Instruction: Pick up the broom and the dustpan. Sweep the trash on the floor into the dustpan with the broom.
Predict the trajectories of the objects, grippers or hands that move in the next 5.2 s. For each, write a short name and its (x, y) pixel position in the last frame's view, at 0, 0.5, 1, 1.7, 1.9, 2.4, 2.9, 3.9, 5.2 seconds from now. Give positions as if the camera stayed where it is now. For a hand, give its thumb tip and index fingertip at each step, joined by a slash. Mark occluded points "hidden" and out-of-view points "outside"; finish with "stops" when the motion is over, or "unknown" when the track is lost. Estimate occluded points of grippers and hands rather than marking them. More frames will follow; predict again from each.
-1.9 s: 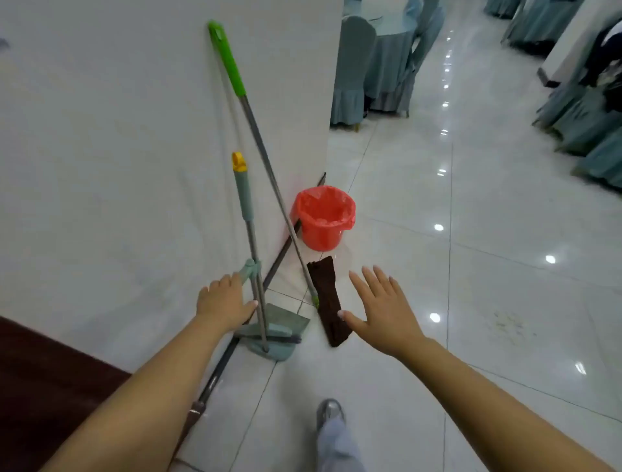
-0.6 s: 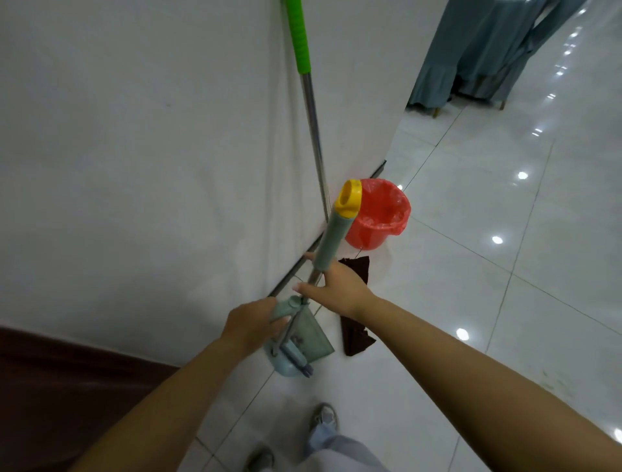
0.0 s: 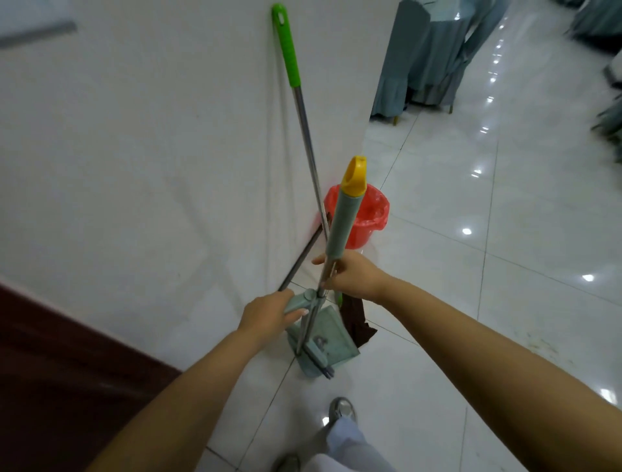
green broom with yellow handle tip: (326, 272) (330, 309) (315, 370) (326, 380) (344, 397) (362, 405) (407, 452) outside outside
green long-handled dustpan: (325, 339) (314, 350) (301, 355) (302, 361) (293, 353) (301, 352) (321, 389) outside outside
left hand: (306, 308)/(288, 308) (299, 334)/(288, 327) (285, 370)/(281, 353) (284, 380)/(280, 360) (252, 370)/(235, 362) (290, 369)/(275, 363) (310, 381)/(291, 380) outside/(468, 457) outside
right hand: (325, 281)/(316, 267) (312, 308)/(309, 312) (309, 366)/(305, 362) (324, 387)/(321, 394) (348, 408)/(337, 397) (364, 424)/(364, 395) outside/(413, 448) outside outside

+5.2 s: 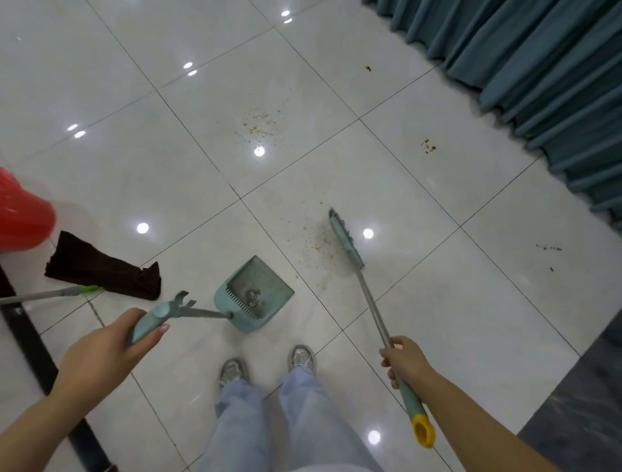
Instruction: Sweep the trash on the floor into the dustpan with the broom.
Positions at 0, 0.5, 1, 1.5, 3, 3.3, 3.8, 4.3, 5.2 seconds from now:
green broom with yellow handle tip: (379, 323) (348, 324) (311, 356) (264, 358) (318, 275) (349, 273) (395, 232) (346, 262) (316, 267)
green long-handled dustpan: (252, 296) (199, 301) (154, 304) (157, 304) (227, 297) (227, 297) (227, 297) (227, 297) (212, 296)
patch of yellow crumbs: (317, 245) (317, 245) (317, 245) (317, 245) (317, 245) (317, 245) (317, 245) (302, 251) (256, 246)
left hand: (163, 328)/(147, 329) (119, 330)/(108, 325) (77, 316)/(62, 312) (63, 311)/(68, 287) (156, 249)/(149, 218) (230, 248)/(208, 216) (256, 240)/(233, 216) (182, 250)/(158, 222) (49, 326)/(53, 312)
right hand: (383, 352)/(386, 345) (354, 350)/(348, 353) (313, 398)/(316, 388) (263, 395)/(256, 390) (327, 298)/(326, 295) (366, 296)/(361, 298) (416, 249)/(410, 247) (369, 280)/(363, 282) (342, 280)/(342, 278)

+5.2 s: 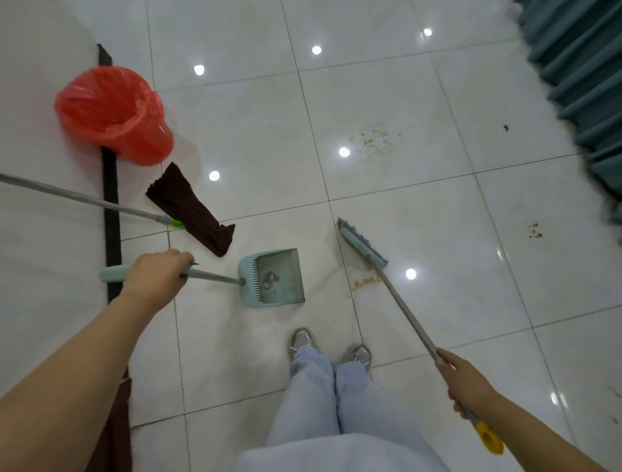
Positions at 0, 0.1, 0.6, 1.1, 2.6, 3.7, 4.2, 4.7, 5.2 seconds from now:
green broom with yellow handle tip: (416, 326) (421, 313) (406, 323) (434, 254) (519, 153) (502, 85) (483, 134) (480, 96) (482, 82)
patch of yellow crumbs: (374, 140) (374, 140) (374, 140) (374, 140) (381, 165) (372, 172) stops
left hand: (186, 274)/(191, 261) (192, 269)/(196, 257) (191, 265)/(193, 251) (288, 201)/(280, 177) (533, 161)/(503, 155) (532, 106)/(518, 114) (516, 168)/(501, 169) (502, 119)/(487, 122) (500, 105)/(490, 111)
right hand: (443, 356)/(437, 349) (447, 344)/(442, 336) (434, 351)/(427, 345) (455, 279)/(449, 284) (545, 169)/(532, 177) (505, 111)/(495, 114) (481, 160)/(473, 155) (474, 118)/(466, 114) (479, 105)/(474, 107)

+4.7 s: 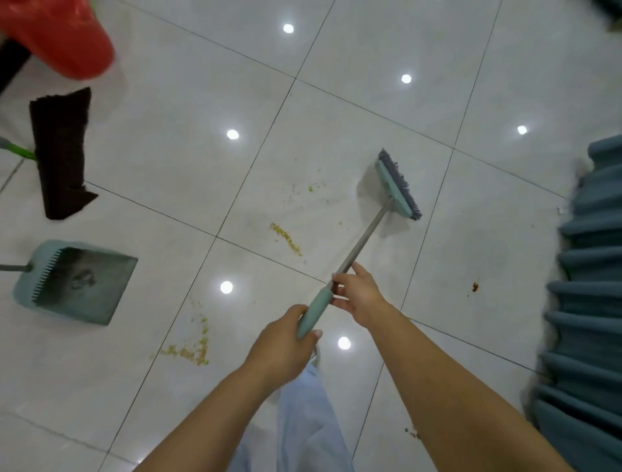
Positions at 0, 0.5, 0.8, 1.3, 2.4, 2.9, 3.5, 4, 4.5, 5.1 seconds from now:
green broom with yellow handle tip: (351, 258) (392, 236) (352, 261) (332, 245) (344, 270) (342, 284) (330, 330) (251, 404) (276, 359) (185, 371)
patch of yellow crumbs: (286, 238) (286, 238) (286, 238) (286, 238) (286, 238) (286, 238) (286, 238) (268, 224) (270, 236) (270, 236)
left hand: (321, 322)/(313, 306) (371, 289)/(361, 284) (317, 335)/(303, 302) (296, 318)/(296, 308) (217, 316)/(208, 298) (177, 259)/(168, 234) (42, 340)/(58, 293) (58, 375)/(75, 319) (69, 367)/(75, 296) outside
right hand: (332, 278)/(344, 263) (376, 262)/(372, 259) (331, 303)/(326, 294) (312, 273)/(318, 263) (347, 298)/(354, 281) (355, 305)/(354, 296) (337, 362)/(339, 343) (252, 452)/(261, 423) (277, 382)/(285, 361) (181, 405)/(198, 382)

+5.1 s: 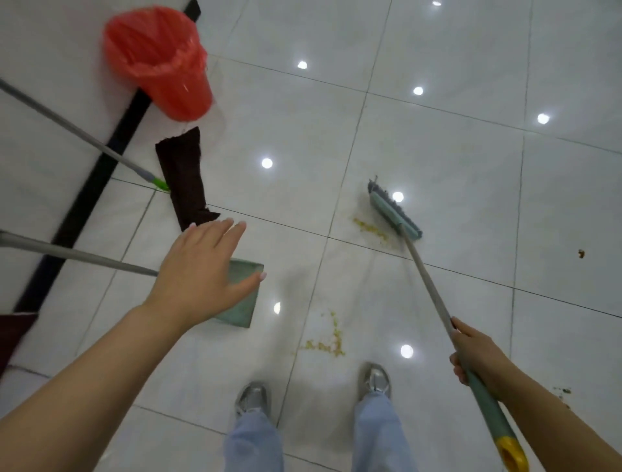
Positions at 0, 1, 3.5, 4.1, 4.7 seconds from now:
green broom with yellow handle tip: (440, 308) (347, 334) (397, 279) (352, 225) (358, 213)
green long-handled dustpan: (238, 297) (211, 291) (284, 218) (284, 188) (278, 179)
left hand: (264, 271)/(240, 223) outside (211, 134)/(197, 119) (212, 50)/(203, 47) (232, 8)/(221, 9)
right hand: (457, 330)/(450, 318) (354, 365)/(357, 350) (403, 295)/(399, 287) (357, 239)/(362, 233) (363, 236)/(366, 235)

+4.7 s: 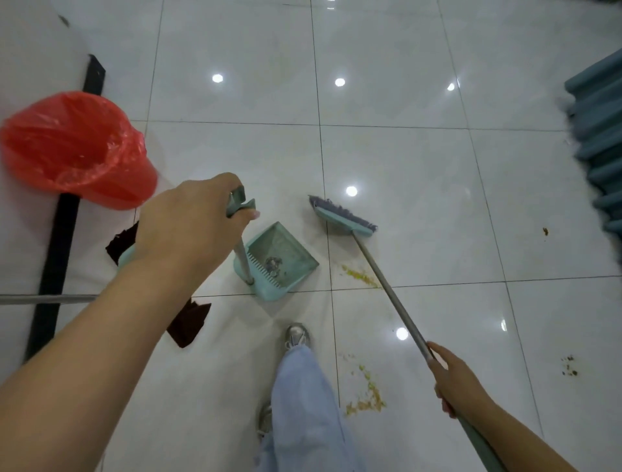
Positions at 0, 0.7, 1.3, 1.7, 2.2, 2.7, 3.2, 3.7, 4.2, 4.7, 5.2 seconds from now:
green broom with yellow handle tip: (408, 321) (373, 177) (397, 293) (395, 419) outside (511, 471) outside outside (482, 400) outside outside
green long-handled dustpan: (275, 262) (285, 138) (252, 213) (231, 331) (305, 445) outside outside outside outside outside outside
left hand: (261, 204)/(241, 199) (264, 111)/(245, 102) (246, 163)/(228, 157) (222, 259)/(200, 243) (273, 380)/(249, 363) outside/(288, 471) outside outside outside/(277, 445) outside/(298, 451) outside
right hand: (431, 355)/(425, 344) (384, 193)/(381, 195) (419, 321)/(413, 315) outside/(422, 451) outside outside outside outside (496, 429)/(486, 410) outside outside

